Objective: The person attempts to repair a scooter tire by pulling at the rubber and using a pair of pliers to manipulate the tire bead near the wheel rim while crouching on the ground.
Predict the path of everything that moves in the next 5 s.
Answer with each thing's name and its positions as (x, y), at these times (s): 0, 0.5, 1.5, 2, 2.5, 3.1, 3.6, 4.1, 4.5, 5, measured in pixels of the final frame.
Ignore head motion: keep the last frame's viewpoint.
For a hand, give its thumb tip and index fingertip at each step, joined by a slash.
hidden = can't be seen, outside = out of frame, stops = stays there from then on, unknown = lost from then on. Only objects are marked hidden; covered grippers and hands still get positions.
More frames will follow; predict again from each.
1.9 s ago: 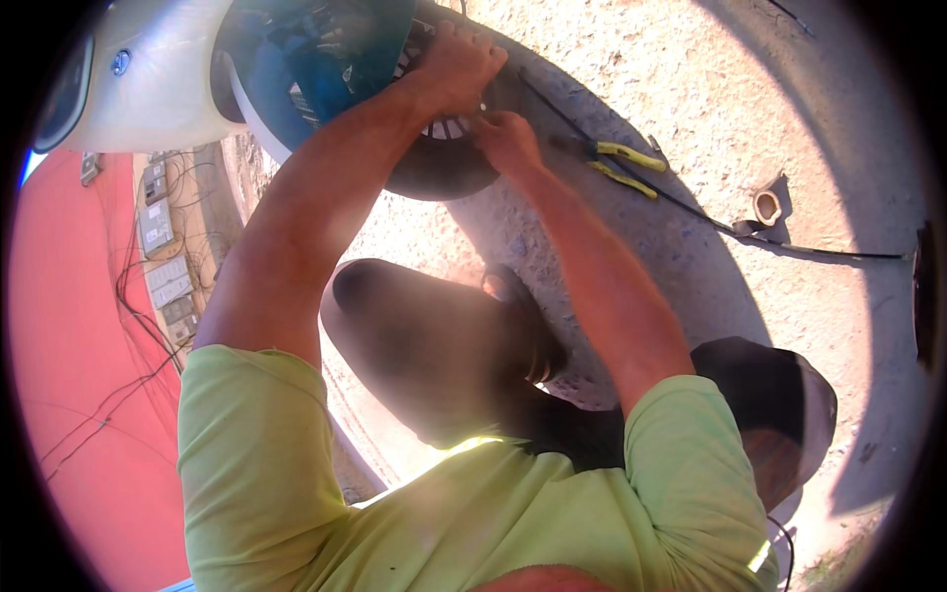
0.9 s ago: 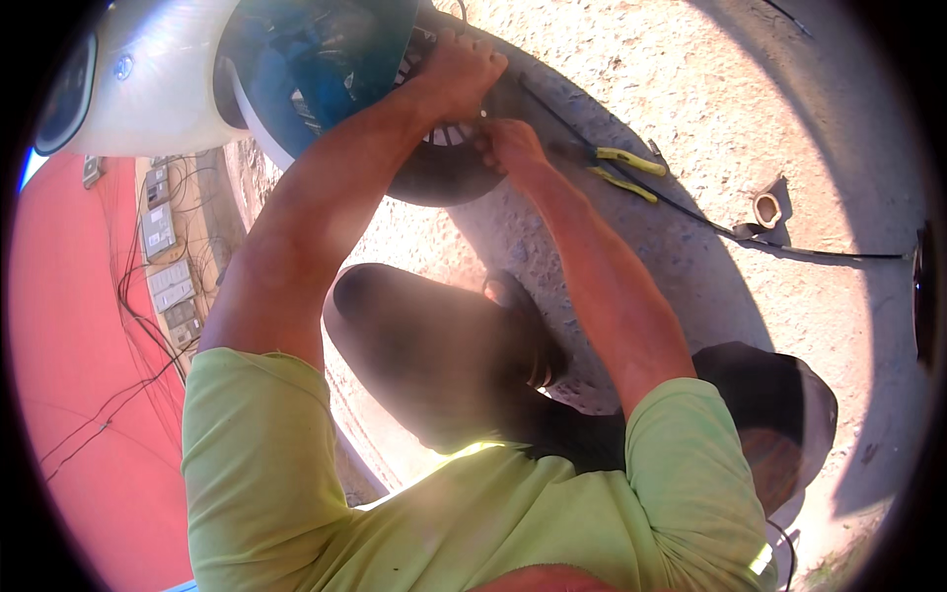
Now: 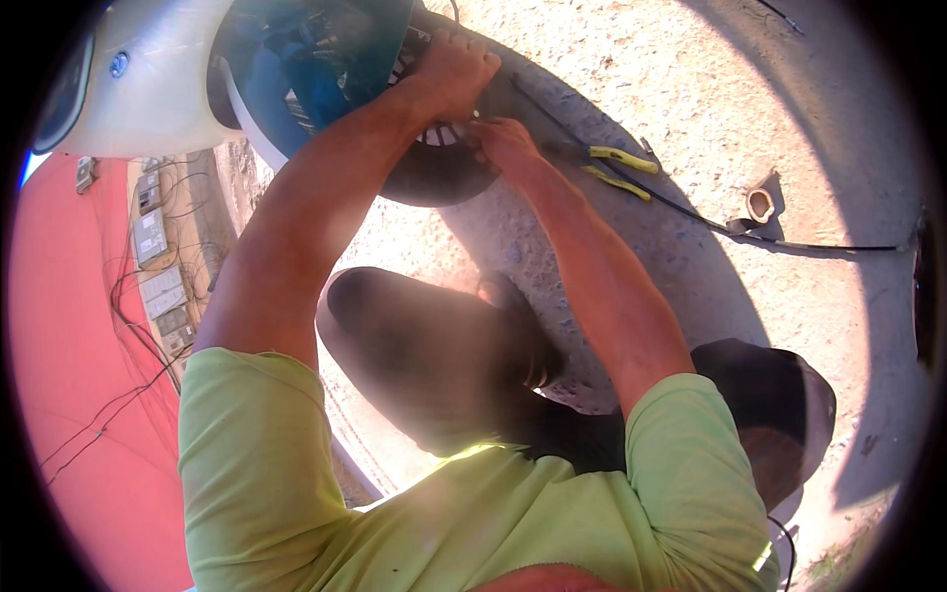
left hand: (463, 111)/(484, 64) (464, 115)/(485, 62) (465, 112)/(484, 62) (461, 113)/(484, 62) (465, 115)/(485, 62) (496, 116)/(508, 72) (588, 326)/(622, 274) (262, 360)/(262, 317) (96, 171)/(79, 158) unknown
right hand: (465, 120)/(466, 138) (468, 122)/(470, 136) (473, 120)/(472, 133) (473, 120)/(472, 131) (470, 122)/(474, 131) (498, 130)/(494, 134) (566, 125)/(560, 129) (788, 432)/(775, 448) (589, 510)/(576, 509) (406, 432)/(406, 432)

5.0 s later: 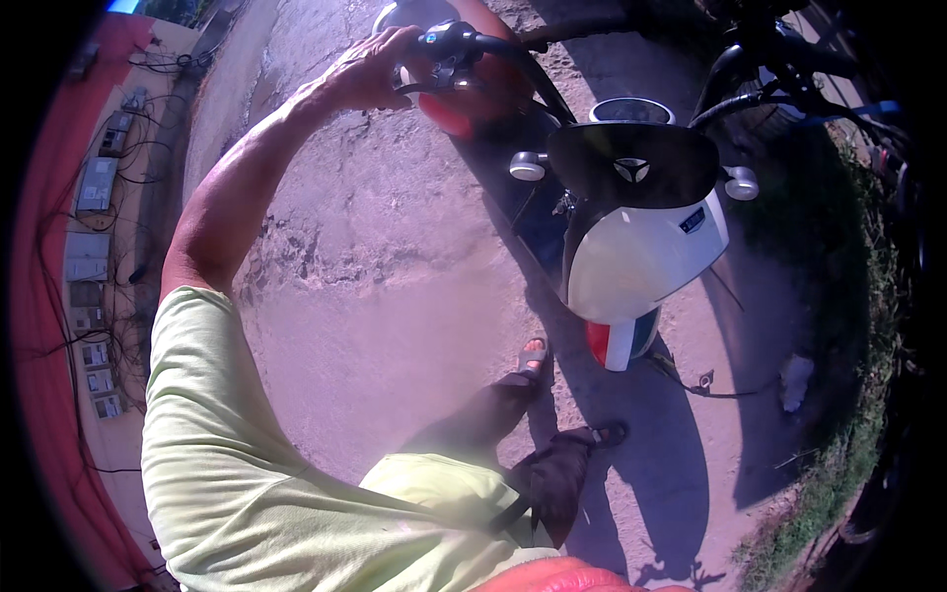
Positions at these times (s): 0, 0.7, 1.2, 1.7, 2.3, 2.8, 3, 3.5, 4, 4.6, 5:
left hand: (403, 94)/(424, 25) (395, 69)/(405, 34) (379, 60)/(384, 27) (379, 81)/(376, 31) (508, 391)/(509, 367) (609, 424)/(622, 408) (604, 422)/(615, 410) (647, 365)/(666, 355) (617, 321)/(638, 298) (620, 323)/(636, 304) (626, 324)/(639, 307)
right hand: (626, 461)/(619, 463) (575, 512)/(570, 513) (534, 528)/(529, 528) (526, 543)/(521, 542) (601, 534)/(596, 533) (630, 363)/(627, 358) (623, 352)/(624, 347) (615, 329)/(613, 325) (619, 328)/(614, 325) (618, 329)/(614, 329) (616, 322)/(608, 321)

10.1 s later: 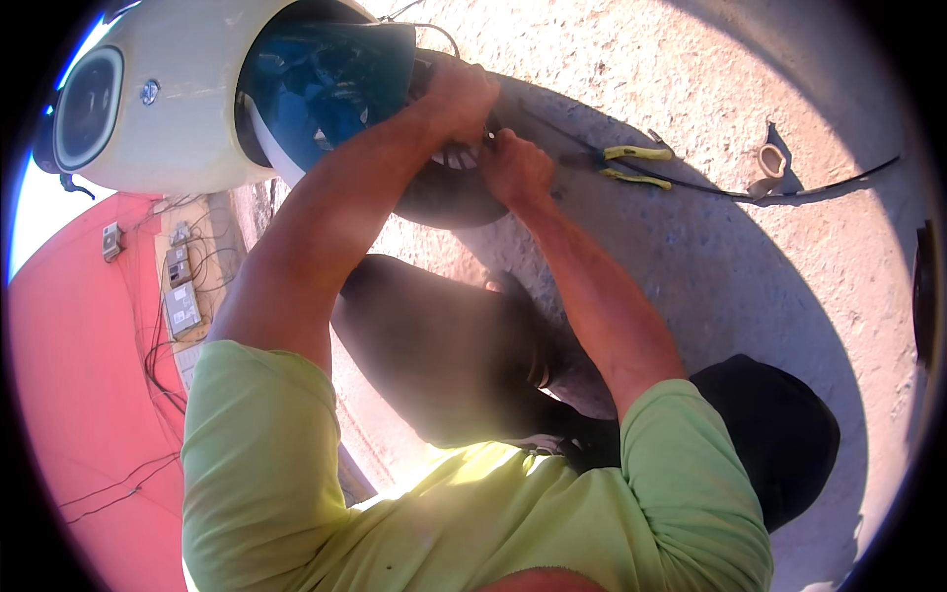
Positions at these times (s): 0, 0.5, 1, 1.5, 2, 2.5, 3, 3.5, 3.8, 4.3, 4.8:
yellow-handled pliers: (617, 163) (617, 163) (617, 163) (621, 165) (577, 191) (518, 202) (511, 194) (521, 189) (530, 191) (529, 181) (518, 186)
right hand: (483, 143)/(501, 148) (477, 144)/(500, 153) (482, 151)/(502, 150) (606, 171)/(607, 152) (579, 206)/(587, 202) (515, 243)/(519, 219) (511, 232)/(519, 204) (524, 222)/(528, 205) (545, 204)/(521, 196) (538, 220)/(527, 193) (524, 218)/(526, 202)

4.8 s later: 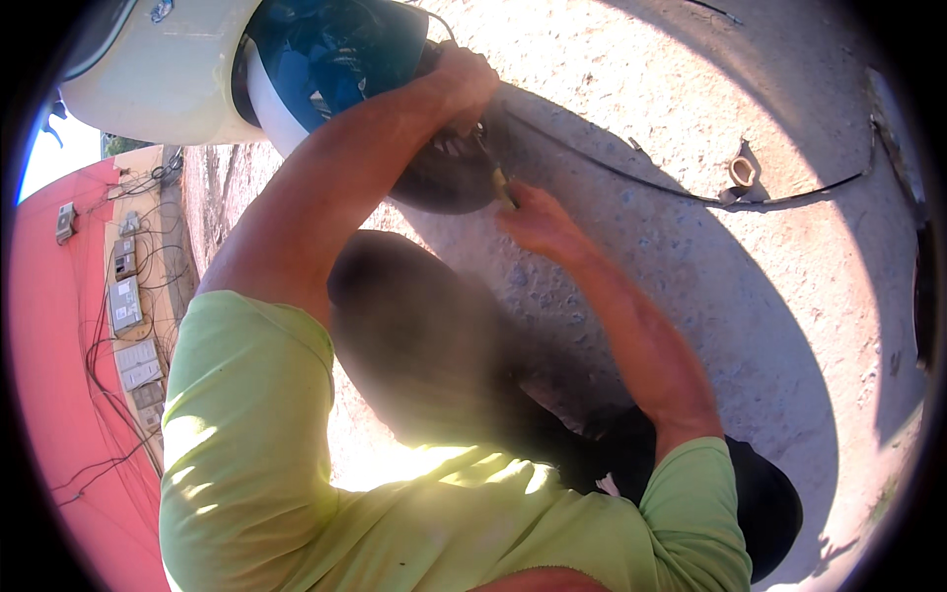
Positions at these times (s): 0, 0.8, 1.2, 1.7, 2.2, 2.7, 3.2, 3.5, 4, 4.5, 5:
yellow-handled pliers: (500, 179) (523, 178) (506, 174) (503, 182) (492, 181) (516, 183) (504, 177) (494, 177) (502, 181) (492, 182) (513, 185)
right hand: (502, 212)/(503, 199) (520, 208)/(510, 199) (510, 211)/(508, 198) (501, 222)/(501, 189) (480, 213)/(488, 190) (528, 195)/(507, 192) (504, 210)/(504, 196) (490, 209)/(502, 190) (493, 221)/(505, 201) (486, 226)/(497, 194) (519, 195)/(496, 194)

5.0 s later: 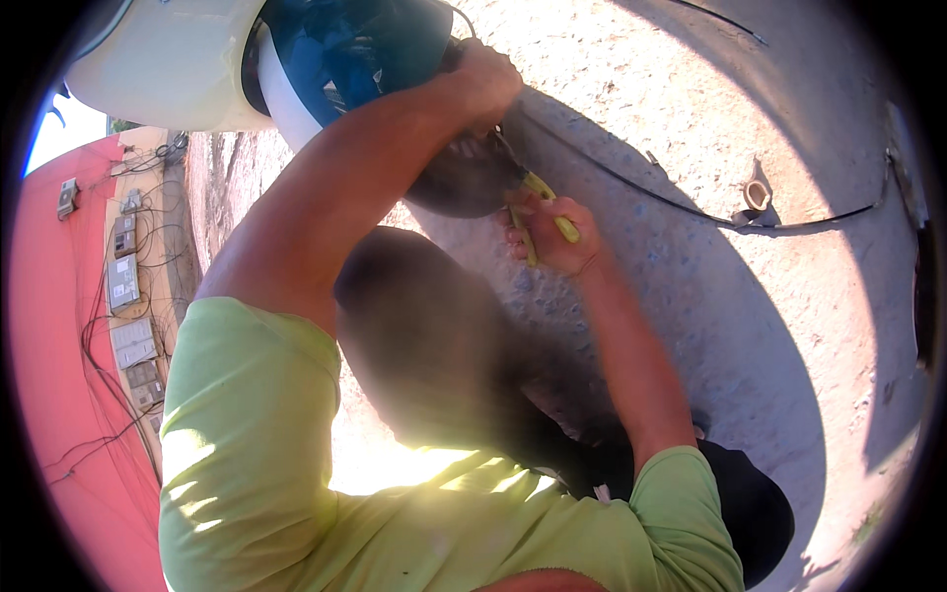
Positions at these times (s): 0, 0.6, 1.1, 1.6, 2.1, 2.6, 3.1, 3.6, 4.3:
yellow-handled pliers: (527, 192) (510, 184) (512, 187) (522, 185) (503, 187) (499, 184) (524, 193) (509, 182) (510, 186)
right hand: (532, 203)/(508, 200) (501, 228)/(508, 206) (508, 226)/(498, 217) (520, 228)/(512, 218) (498, 228)/(499, 223) (494, 226)/(496, 221) (534, 210)/(510, 203) (504, 226)/(508, 222) (507, 222)/(500, 220)

